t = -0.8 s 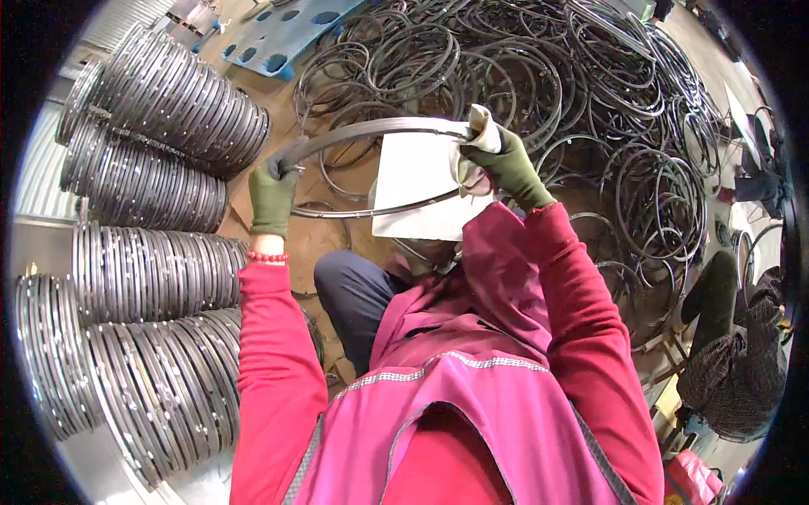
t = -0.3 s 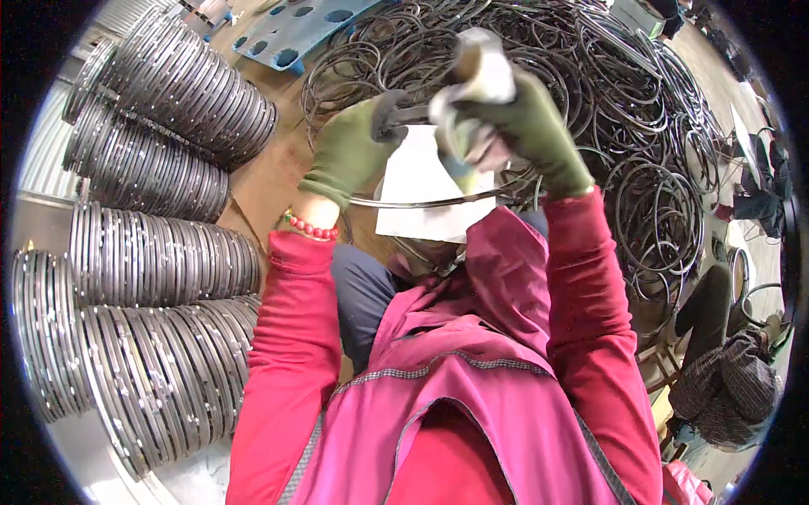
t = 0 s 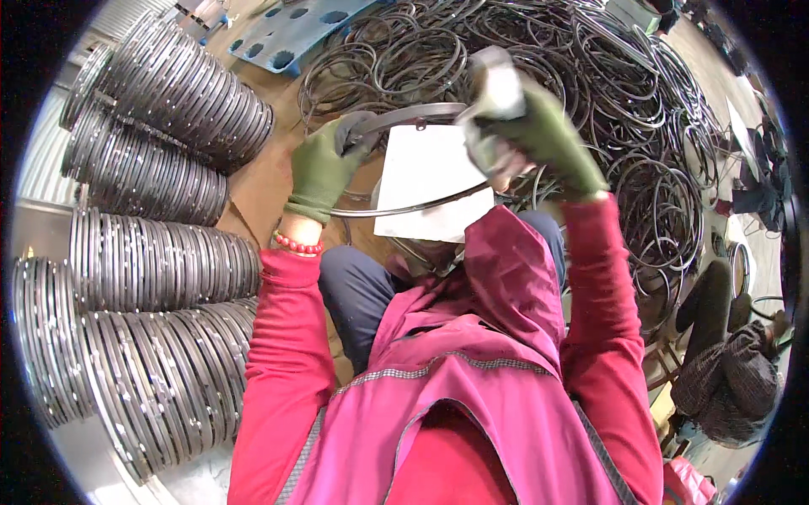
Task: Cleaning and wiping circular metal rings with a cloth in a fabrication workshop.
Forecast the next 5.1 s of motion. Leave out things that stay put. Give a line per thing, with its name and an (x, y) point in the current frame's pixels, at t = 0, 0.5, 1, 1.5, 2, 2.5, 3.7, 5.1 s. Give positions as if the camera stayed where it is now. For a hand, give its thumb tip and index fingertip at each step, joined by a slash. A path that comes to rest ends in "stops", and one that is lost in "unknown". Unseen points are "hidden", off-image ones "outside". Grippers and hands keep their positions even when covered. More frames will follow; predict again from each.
metal ring with tabs: (407, 162) (392, 171) (388, 174) (381, 175) (381, 185) (379, 185) (385, 143) (302, 246)
white patterned wiping cloth: (493, 116) (403, 131) (481, 169) (384, 135) (482, 149) (498, 167) (493, 162) (553, 217)
left hand: (371, 144)/(367, 118) (328, 157)/(327, 133) (319, 166)/(318, 139) (341, 152)/(336, 127) (333, 149)/(322, 129) (321, 146)/(311, 137) (386, 209)/(385, 204) (296, 292)/(303, 289)
right hand: (491, 117)/(489, 88) (410, 144)/(405, 119) (477, 161)/(478, 143) (394, 146)/(387, 120) (477, 136)/(484, 108) (495, 163)/(499, 140) (490, 146)/(493, 131) (556, 200)/(564, 190)

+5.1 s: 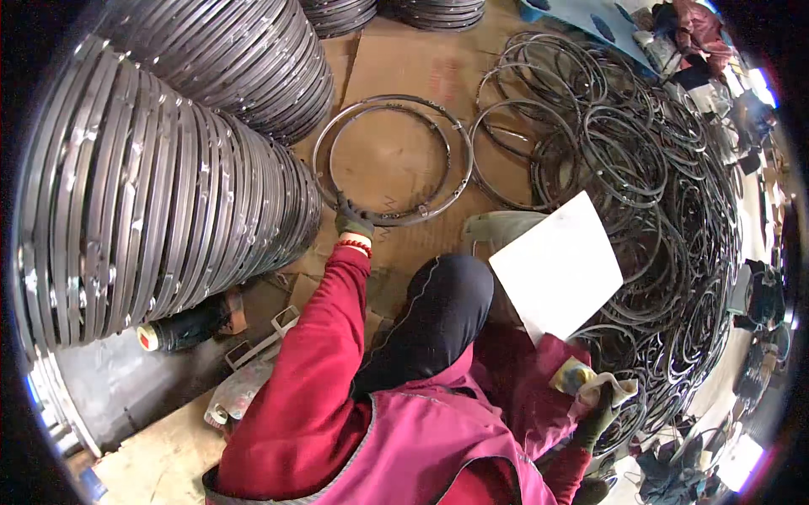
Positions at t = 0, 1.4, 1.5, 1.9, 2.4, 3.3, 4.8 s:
white patterned wiping cloth: (592, 388) (585, 389) (583, 398) (575, 403) (575, 392) (585, 364) (589, 363)
metal ring with tabs: (525, 154) (525, 154) (525, 154) (526, 158) (540, 120) (588, 114) (621, 206)
left hand: (339, 191)/(347, 194) (402, 181)/(400, 172) (456, 199)/(455, 187) (478, 203)/(483, 193) (522, 134)/(519, 126) (462, 45)/(484, 85) (603, 130)/(608, 177)
right hand: (608, 387)/(612, 379) (599, 387)/(605, 385) (597, 395)/(604, 393) (588, 405)/(598, 403) (583, 394)/(593, 393) (595, 360)/(603, 355) (604, 359)/(613, 351)

